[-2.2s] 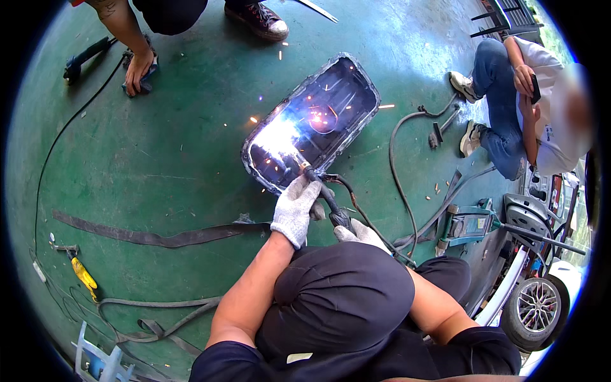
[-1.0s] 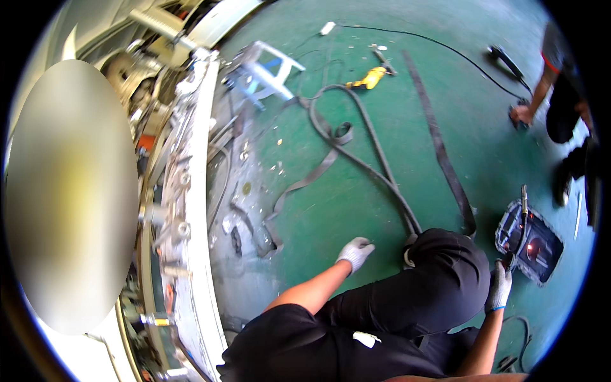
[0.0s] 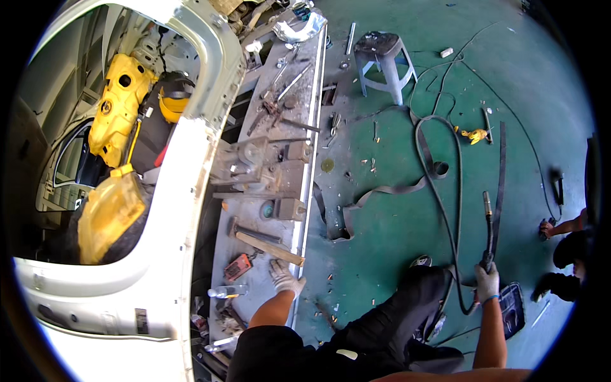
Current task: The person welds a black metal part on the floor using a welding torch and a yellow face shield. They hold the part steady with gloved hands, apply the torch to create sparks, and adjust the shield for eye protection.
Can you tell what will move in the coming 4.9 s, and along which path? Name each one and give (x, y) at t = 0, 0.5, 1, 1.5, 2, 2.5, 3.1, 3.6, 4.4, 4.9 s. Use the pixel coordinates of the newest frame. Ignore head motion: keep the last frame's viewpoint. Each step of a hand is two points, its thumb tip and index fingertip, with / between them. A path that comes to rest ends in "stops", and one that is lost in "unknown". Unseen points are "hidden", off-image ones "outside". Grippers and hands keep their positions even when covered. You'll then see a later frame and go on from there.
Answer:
welding torch: (490, 239) (502, 272) (480, 259) (489, 267) (483, 319) (456, 337) (470, 309) (491, 292) (480, 312) (480, 309)
yellow welding face shield: (175, 101) (175, 101) hidden hidden hidden (516, 156) (521, 203) (508, 206) (510, 229) (510, 229)
left hand: (304, 275)/(279, 257) (176, 114)/(172, 120) (240, 74)/(233, 76) (276, 70)/(269, 65) (442, 129)/(438, 115) (512, 126)/(509, 120) (543, 183)/(541, 181) (531, 199)/(530, 200) (522, 191)/(519, 192) (503, 224)/(505, 220)
right hand: (480, 267)/(482, 268) (470, 292)/(473, 288) (449, 271)/(455, 277) (463, 281)/(468, 284) (464, 322)/(465, 323) (447, 331)/(442, 333) (470, 296)/(458, 302) (484, 293)/(473, 297) (473, 304)/(471, 305) (474, 303)/(472, 305)

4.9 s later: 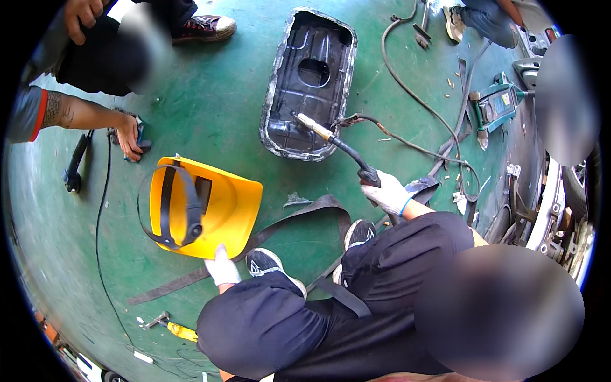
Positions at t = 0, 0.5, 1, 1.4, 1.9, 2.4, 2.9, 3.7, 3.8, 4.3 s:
welding torch: (355, 157) (354, 158) (360, 172) (370, 185) (369, 182) (353, 160) (350, 158) (364, 176) (363, 176) (353, 159)
yellow welding face shield: (203, 208) (185, 182) (262, 139) (287, 132) (282, 131) (175, 158) (217, 140) (280, 138) (279, 136) (185, 148)
left hand: (219, 246)/(209, 238) (191, 236)/(177, 222) (233, 212)/(230, 197) (255, 202)/(251, 187) (248, 202)/(244, 187) (184, 214)/(169, 201) (211, 207)/(201, 192) (250, 202)/(244, 185) (248, 202)/(242, 185) (188, 207)/(174, 195)

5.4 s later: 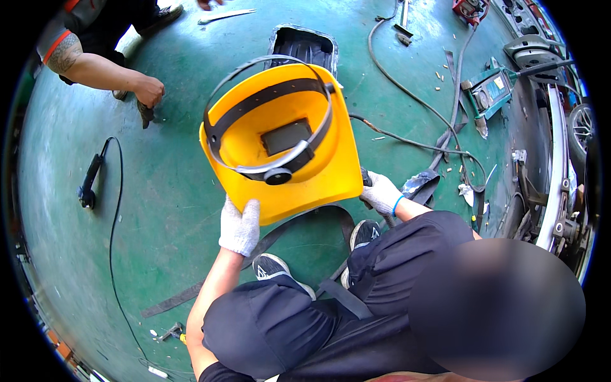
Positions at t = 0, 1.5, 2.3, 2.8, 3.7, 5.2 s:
welding torch: (366, 178) (358, 168) (349, 159) stops
yellow welding face shield: (282, 143) (276, 142) (207, 150) (233, 145) (200, 153) (222, 148)
left hand: (252, 201)/(248, 187) (248, 199)/(242, 184) (204, 201)/(193, 189) (222, 201)/(212, 188) (199, 202)/(188, 191) (214, 201)/(203, 188)

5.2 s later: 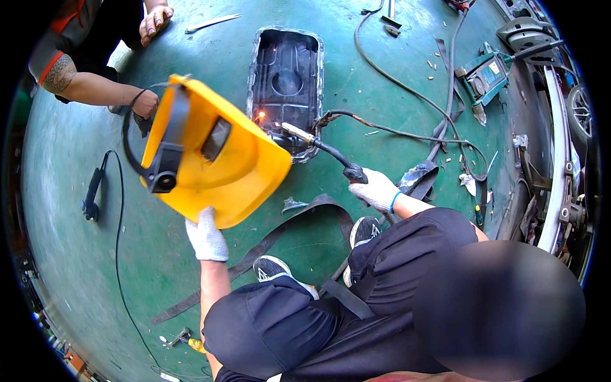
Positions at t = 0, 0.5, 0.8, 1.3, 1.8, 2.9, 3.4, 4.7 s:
welding torch: (341, 158) (355, 170) (341, 159) (341, 159) (351, 169) (350, 166) (343, 159) (344, 160)
yellow welding face shield: (213, 155) (275, 147) (220, 152) (207, 157) (274, 151) (272, 149) (198, 162) (203, 158)
left hand: (208, 207)/(198, 195) (249, 202)/(240, 187) (212, 205)/(202, 193) (204, 208)/(193, 195) (248, 205)/(242, 190) (246, 202)/(238, 184) (197, 210)/(187, 199) (196, 208)/(185, 197)

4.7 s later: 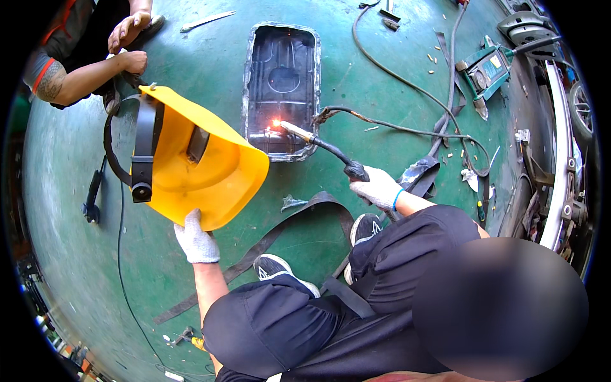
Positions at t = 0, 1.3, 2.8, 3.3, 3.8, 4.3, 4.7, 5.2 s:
yellow welding face shield: (200, 159) (187, 163) (196, 159) (208, 155) (222, 150) (270, 139) (230, 143) (213, 148)
left hand: (193, 209)/(182, 198) (187, 212)/(177, 201) (193, 208)/(182, 196) (198, 206)/(188, 193) (208, 204)/(198, 189) (240, 194)/(231, 177) (211, 197)/(201, 184) (201, 201)/(191, 190)

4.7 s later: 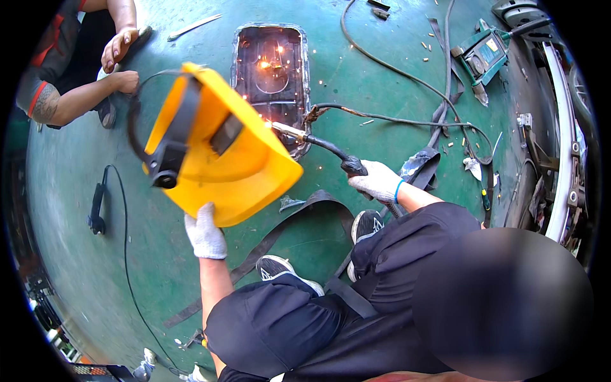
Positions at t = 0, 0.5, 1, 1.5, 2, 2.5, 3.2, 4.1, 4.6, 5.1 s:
welding torch: (340, 153) (340, 154) (339, 153) (340, 154) (340, 154) (340, 155) (341, 155) (338, 153) (371, 172) (342, 151)
yellow welding face shield: (222, 148) (207, 154) (261, 142) (200, 156) (208, 157) (220, 151) (259, 143) (240, 145) (276, 137) (213, 151)
left hand: (207, 203)/(198, 190) (198, 208)/(189, 197) (235, 198)/(227, 183) (194, 208)/(184, 197) (198, 211)/(188, 198) (204, 208)/(196, 195) (230, 200)/(221, 183) (222, 201)/(217, 190) (247, 189)/(234, 168) (208, 207)/(212, 206)
right hand: (351, 182)/(354, 181) (351, 182)/(354, 180) (351, 181)/(354, 180) (353, 182)/(356, 181) (351, 183)/(354, 181) (351, 183)/(355, 182) (351, 183)/(354, 181) (355, 181)/(359, 179) (363, 170)/(361, 168) (357, 180)/(360, 177)

